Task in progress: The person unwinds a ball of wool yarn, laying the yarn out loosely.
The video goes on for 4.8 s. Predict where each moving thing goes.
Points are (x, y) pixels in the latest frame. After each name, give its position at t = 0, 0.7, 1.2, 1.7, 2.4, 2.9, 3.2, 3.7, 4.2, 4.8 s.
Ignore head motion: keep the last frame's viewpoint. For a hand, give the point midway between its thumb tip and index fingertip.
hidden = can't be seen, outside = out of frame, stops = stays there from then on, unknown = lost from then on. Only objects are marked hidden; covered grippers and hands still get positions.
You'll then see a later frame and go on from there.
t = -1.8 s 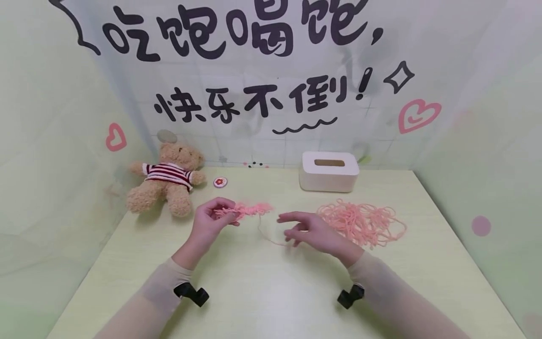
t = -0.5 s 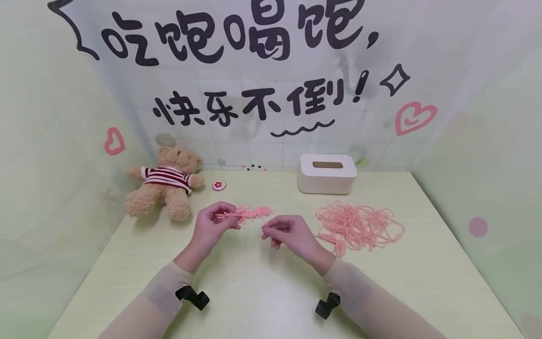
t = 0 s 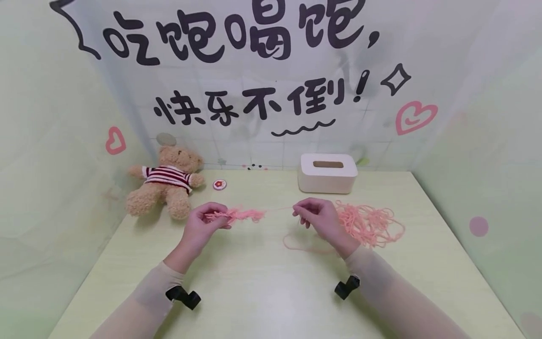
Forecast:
pink wool yarn: (237, 215) (204, 207) (227, 206) (242, 208) (230, 209) (216, 206) (213, 203) (235, 210) (240, 211) (242, 216)
left hand: (228, 216) (198, 206) (219, 208) (233, 210) (222, 212) (208, 206) (206, 205) (226, 213) (232, 214) (231, 216)
right hand: (296, 209) (329, 201) (304, 203) (260, 222) (296, 200) (318, 198) (321, 199) (287, 213) (265, 225) (285, 207)

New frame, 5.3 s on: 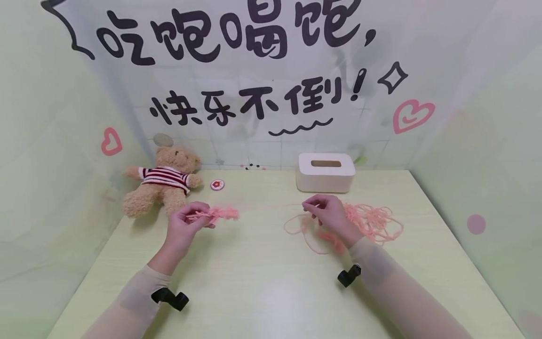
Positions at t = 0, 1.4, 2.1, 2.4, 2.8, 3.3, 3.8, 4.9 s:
pink wool yarn: (215, 214) (240, 213) (229, 212) (225, 211) (206, 205) (208, 201) (232, 210) (226, 209)
left hand: (210, 214) (231, 215) (221, 216) (214, 213) (201, 205) (199, 201) (221, 212) (216, 213)
right hand: (306, 205) (264, 230) (296, 209) (311, 208) (321, 212) (326, 199) (279, 213) (289, 202)

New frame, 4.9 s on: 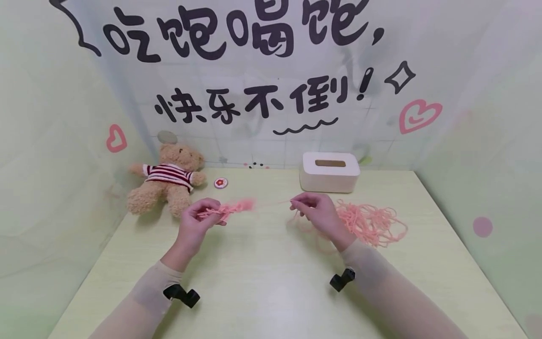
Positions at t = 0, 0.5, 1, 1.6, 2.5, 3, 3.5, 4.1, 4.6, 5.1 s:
pink wool yarn: (230, 208) (215, 206) (200, 201) (233, 206) (232, 208) (223, 206) (211, 200) (222, 206) (240, 208) (245, 211)
left hand: (220, 212) (206, 210) (192, 204) (224, 208) (223, 210) (214, 207) (201, 204) (212, 206) (230, 209) (233, 211)
right hand: (293, 202) (322, 195) (337, 192) (268, 218) (280, 218) (306, 210) (328, 202) (321, 199) (264, 219) (256, 225)

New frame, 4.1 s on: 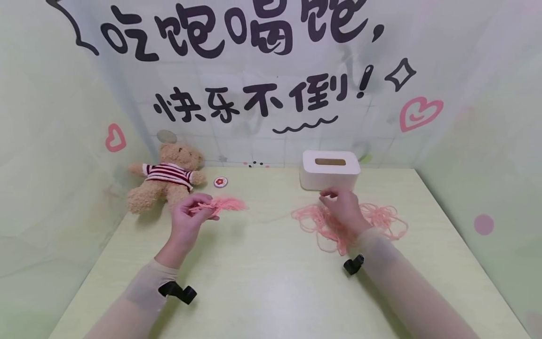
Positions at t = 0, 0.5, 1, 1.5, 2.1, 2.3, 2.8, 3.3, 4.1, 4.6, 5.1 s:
pink wool yarn: (221, 205) (240, 208) (244, 210) (247, 210) (232, 209) (223, 206) (211, 201) (248, 216) (243, 211) (212, 204) (183, 186)
left hand: (211, 206) (229, 208) (233, 210) (235, 211) (221, 209) (212, 208) (200, 203) (239, 213) (255, 213) (221, 202) (189, 189)
right hand: (321, 198) (264, 218) (255, 224) (254, 217) (287, 211) (306, 206) (337, 200) (273, 221) (261, 224) (291, 227) (329, 246)

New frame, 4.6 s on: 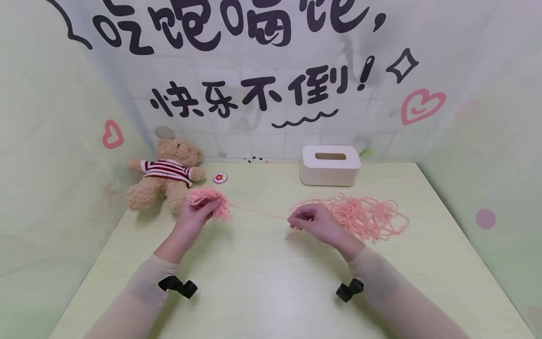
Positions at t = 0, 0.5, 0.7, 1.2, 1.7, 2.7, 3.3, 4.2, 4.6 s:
pink wool yarn: (211, 201) (181, 183) (177, 182) (230, 204) (239, 208) (154, 174) (224, 200) (213, 192) (176, 177)
left hand: (220, 199) (187, 186) (186, 184) (234, 208) (243, 214) (160, 176) (225, 207) (215, 198) (179, 180)
right hand: (291, 223) (329, 241) (334, 248) (277, 223) (260, 218) (320, 194) (251, 208) (271, 221) (310, 241)

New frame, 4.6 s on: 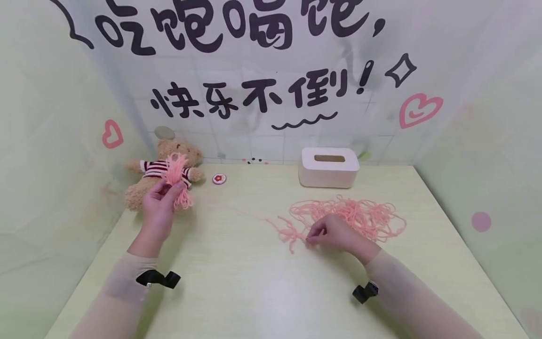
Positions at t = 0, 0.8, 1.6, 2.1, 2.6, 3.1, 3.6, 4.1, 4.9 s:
pink wool yarn: (176, 177) (213, 188) (230, 199) (184, 178) (181, 182) (214, 191) (228, 193) (187, 180) (154, 175)
left hand: (179, 180) (215, 194) (231, 205) (188, 183) (184, 185) (217, 197) (224, 196) (187, 178) (150, 170)
right hand: (309, 242) (300, 236) (257, 215) (288, 205) (311, 198) (267, 198) (255, 206) (310, 217) (375, 216)

